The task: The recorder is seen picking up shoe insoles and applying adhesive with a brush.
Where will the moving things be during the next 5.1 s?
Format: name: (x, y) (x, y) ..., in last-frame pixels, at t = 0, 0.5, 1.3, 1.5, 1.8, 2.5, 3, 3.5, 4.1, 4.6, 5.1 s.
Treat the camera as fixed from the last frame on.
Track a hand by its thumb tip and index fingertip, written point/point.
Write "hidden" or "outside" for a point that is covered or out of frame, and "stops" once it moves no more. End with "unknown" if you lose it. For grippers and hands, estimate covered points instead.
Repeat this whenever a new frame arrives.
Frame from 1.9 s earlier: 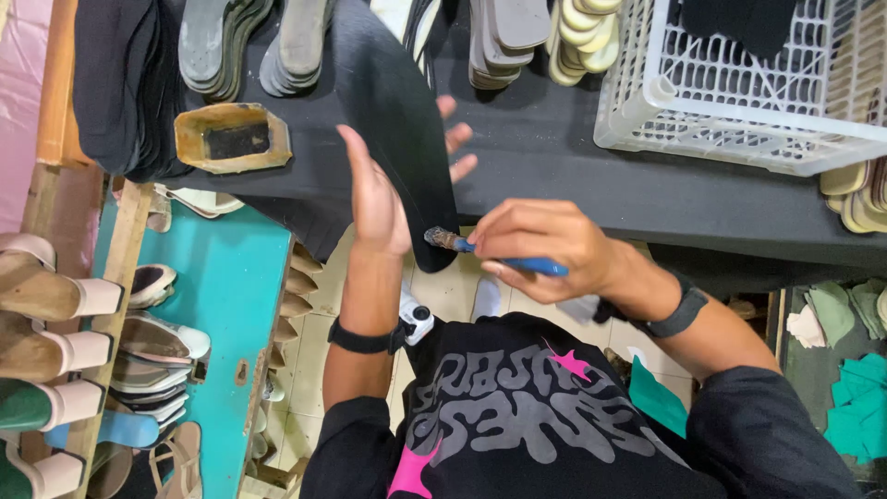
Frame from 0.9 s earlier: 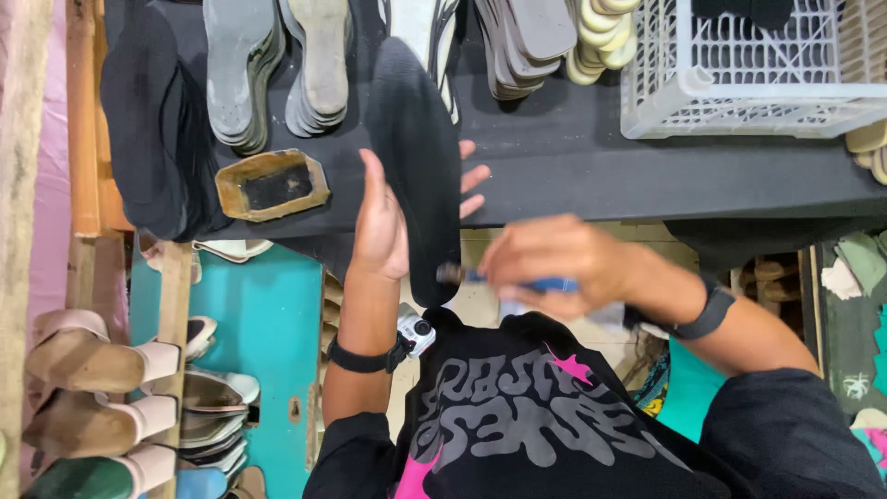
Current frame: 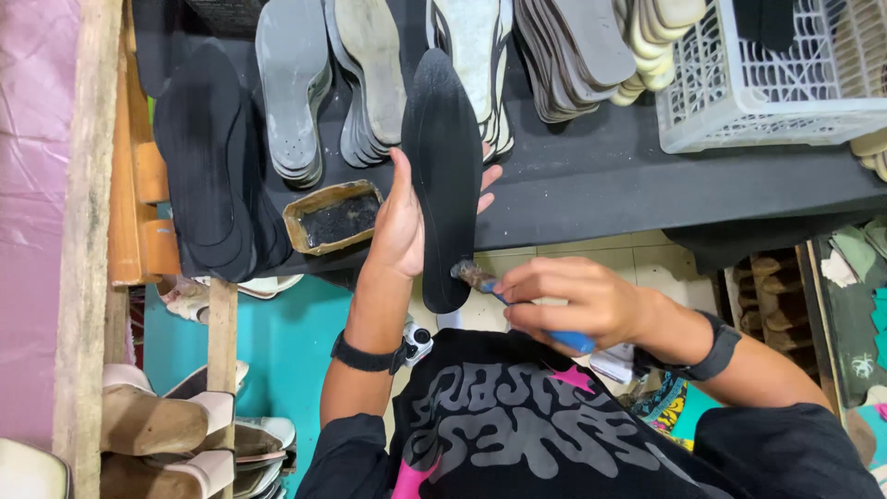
black pointed insole: (443, 177) (478, 208) (479, 202) (488, 207) (495, 226) (486, 198) (539, 166) (594, 172) (574, 207) (506, 242) (369, 329)
blue-handled glue brush: (521, 305) (594, 160) (535, 292) (550, 267) (598, 153) (557, 259) (597, 276) (716, 314) (717, 335) (723, 310) (512, 230)
left hand: (389, 151)/(467, 140) (432, 173)/(498, 174) (439, 161)/(496, 167) (448, 170)/(503, 177) (463, 189)/(510, 197) (442, 173)/(501, 169) (502, 150)/(561, 133) (550, 163)/(599, 125) (531, 211)/(572, 168) (462, 262)/(489, 201) (322, 359)/(344, 293)
right hand: (518, 323)/(513, 311) (576, 168)/(582, 151) (532, 313)/(527, 299) (545, 276)/(547, 270) (588, 155)/(598, 144) (552, 262)/(552, 259) (604, 301)/(605, 293) (722, 336)/(730, 330) (730, 363)/(732, 353) (725, 325)/(728, 321) (509, 242)/(509, 236)

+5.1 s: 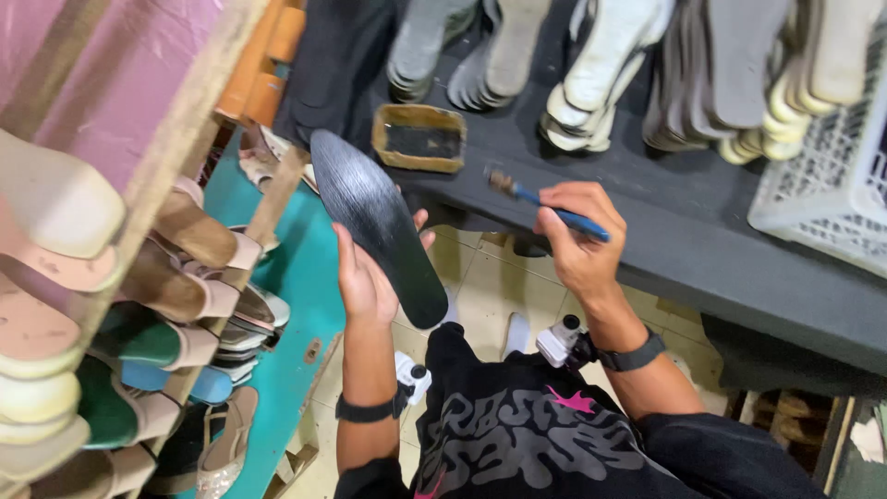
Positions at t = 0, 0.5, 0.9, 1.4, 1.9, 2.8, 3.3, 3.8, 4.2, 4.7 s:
black pointed insole: (380, 227) (303, 148) (435, 78) outside outside outside (874, 143) (865, 139) outside outside
blue-handled glue brush: (547, 205) (430, 137) (406, 141) (376, 145) stops
left hand: (329, 225)/(376, 188) (282, 168)/(336, 152) (384, 102)/(444, 104) (692, 167)/(720, 180) outside outside outside outside outside (875, 51)/outside
right hand: (540, 211)/(542, 205) (407, 164)/(399, 138) (480, 177)/(484, 140) (741, 257)/(766, 225) outside outside (816, 149)/(812, 144) (799, 152)/(806, 148) (866, 129)/(857, 136) outside

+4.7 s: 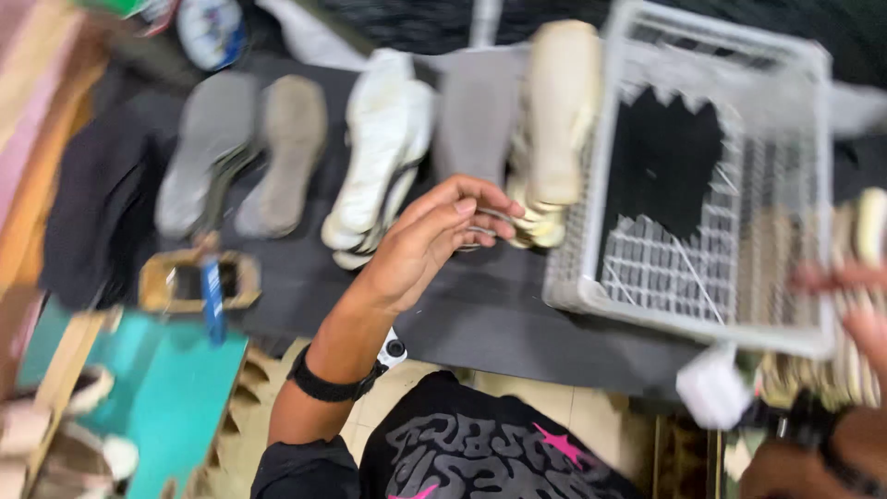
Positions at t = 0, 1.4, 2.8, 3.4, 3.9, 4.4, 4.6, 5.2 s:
blue-handled glue brush: (212, 288) (212, 288) (212, 288) (212, 288) (212, 288) (178, 300) (160, 324) (159, 317)
black pointed insole: hidden outside (53, 283) (14, 334) (16, 334) outside stops
left hand: (468, 204)/(501, 203) (15, 282)/outside (74, 375)/(27, 349) (8, 331)/(65, 310) (13, 333)/(69, 314) outside/(38, 305) stops
right hand: (840, 308)/(807, 284) (118, 325)/(122, 314) (111, 340)/(117, 319) (125, 355)/(110, 321) (166, 339)/(110, 320) (97, 319)/(88, 313) (83, 334)/(75, 327) (90, 332)/(79, 324)

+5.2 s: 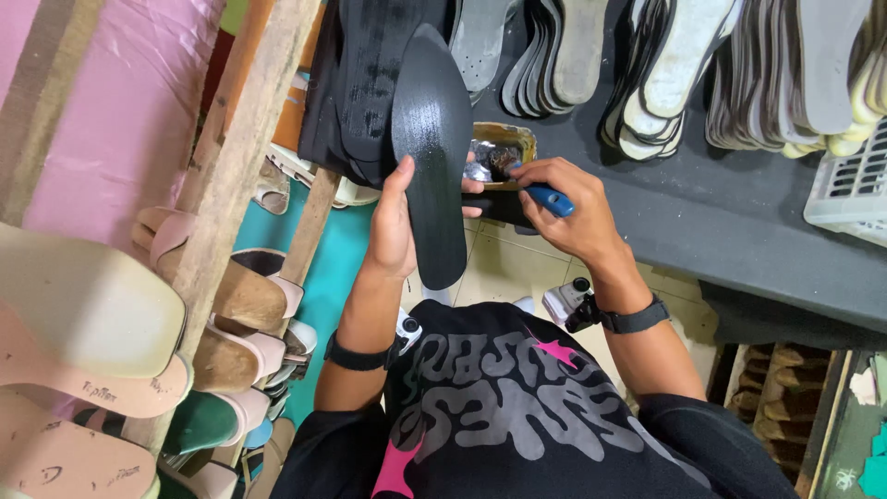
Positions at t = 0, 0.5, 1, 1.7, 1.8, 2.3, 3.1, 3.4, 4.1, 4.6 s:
blue-handled glue brush: (534, 186) (572, 180) (683, 185) outside outside outside outside outside outside outside
black pointed insole: (434, 158) (439, 159) (500, 154) (738, 272) (773, 288) (803, 314) (789, 317) (786, 317) (764, 299) (754, 302)
left hand: (407, 158)/(462, 150) (381, 147)/(460, 149) (455, 136)/(528, 134) (728, 243)/(760, 259) (771, 270)/(775, 276) (788, 289)/(809, 314) (774, 297)/(793, 319) (772, 292)/(796, 314) (759, 264)/(783, 264) (751, 264)/(775, 257)
right hand: (523, 193)/(525, 181) (566, 183)/(564, 174) (690, 190)/(693, 175) outside outside outside outside outside outside outside

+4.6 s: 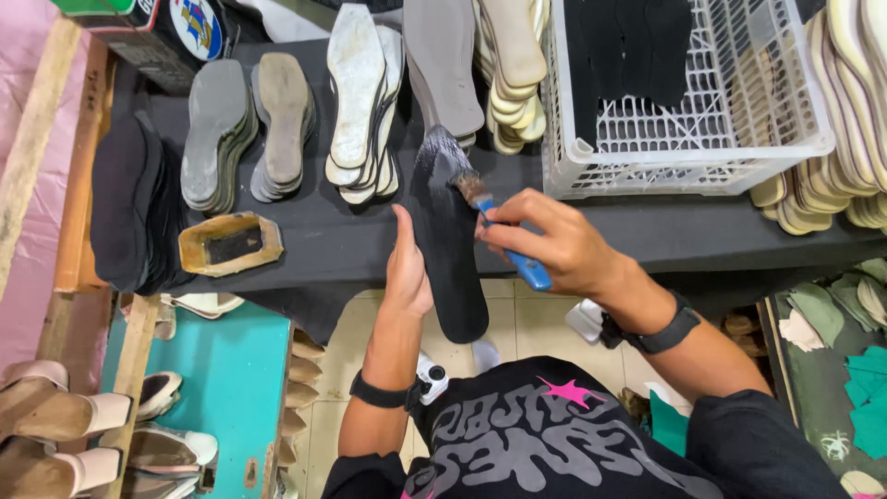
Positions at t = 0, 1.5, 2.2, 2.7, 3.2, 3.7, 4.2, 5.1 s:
blue-handled glue brush: (500, 230) (496, 194) (508, 194) (457, 273) (434, 263) (468, 279) (462, 333) (518, 273)
black pointed insole: (448, 236) (446, 258) (443, 250) (433, 240) (422, 231) (414, 236) (390, 205) (406, 192)
left hand: (397, 208)/(450, 192) (407, 226)/(459, 219) (406, 230)/(453, 211) (390, 226)/(435, 211) (350, 219)/(416, 191) (377, 215)/(427, 203) (344, 192)/(399, 170) (359, 178)/(409, 155)
right hand: (497, 246)/(487, 232) (484, 207)/(483, 192) (493, 198)/(495, 187) (450, 280)/(443, 268) (434, 280)/(423, 266) (463, 292)/(456, 282) (463, 345)/(447, 332) (509, 292)/(502, 285)

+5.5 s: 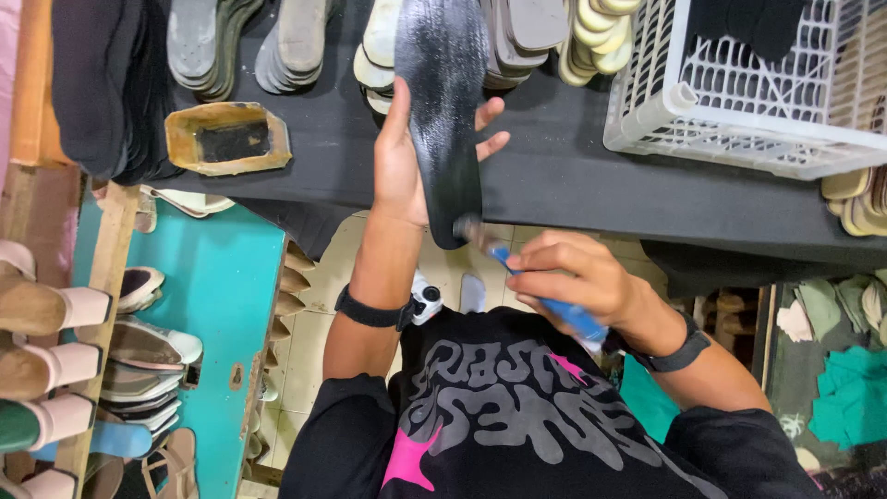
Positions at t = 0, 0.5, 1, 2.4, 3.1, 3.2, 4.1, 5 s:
blue-handled glue brush: (532, 280) (440, 221) (294, 166) (228, 176) (238, 245) (260, 232) (217, 102) (192, 69)
black pointed insole: (443, 108) (354, 62) (285, 47) (196, 58) (203, 65) (199, 71) (103, 135) (247, 105)
left hand: (394, 81)/(465, 70) (299, 38)/(366, 21) (237, 27)/(318, 31) (143, 40)/(207, 26) (144, 55)/(192, 29) (131, 52)/(187, 26) (43, 148)/(102, 106) (191, 91)/(257, 72)
right hand: (512, 289)/(514, 281) (432, 229)/(431, 221) (306, 182)/(293, 162) (246, 194)/(221, 179) (251, 269)/(236, 251) (271, 252)/(253, 238) (220, 117)/(201, 102) (315, 106)/(297, 59)

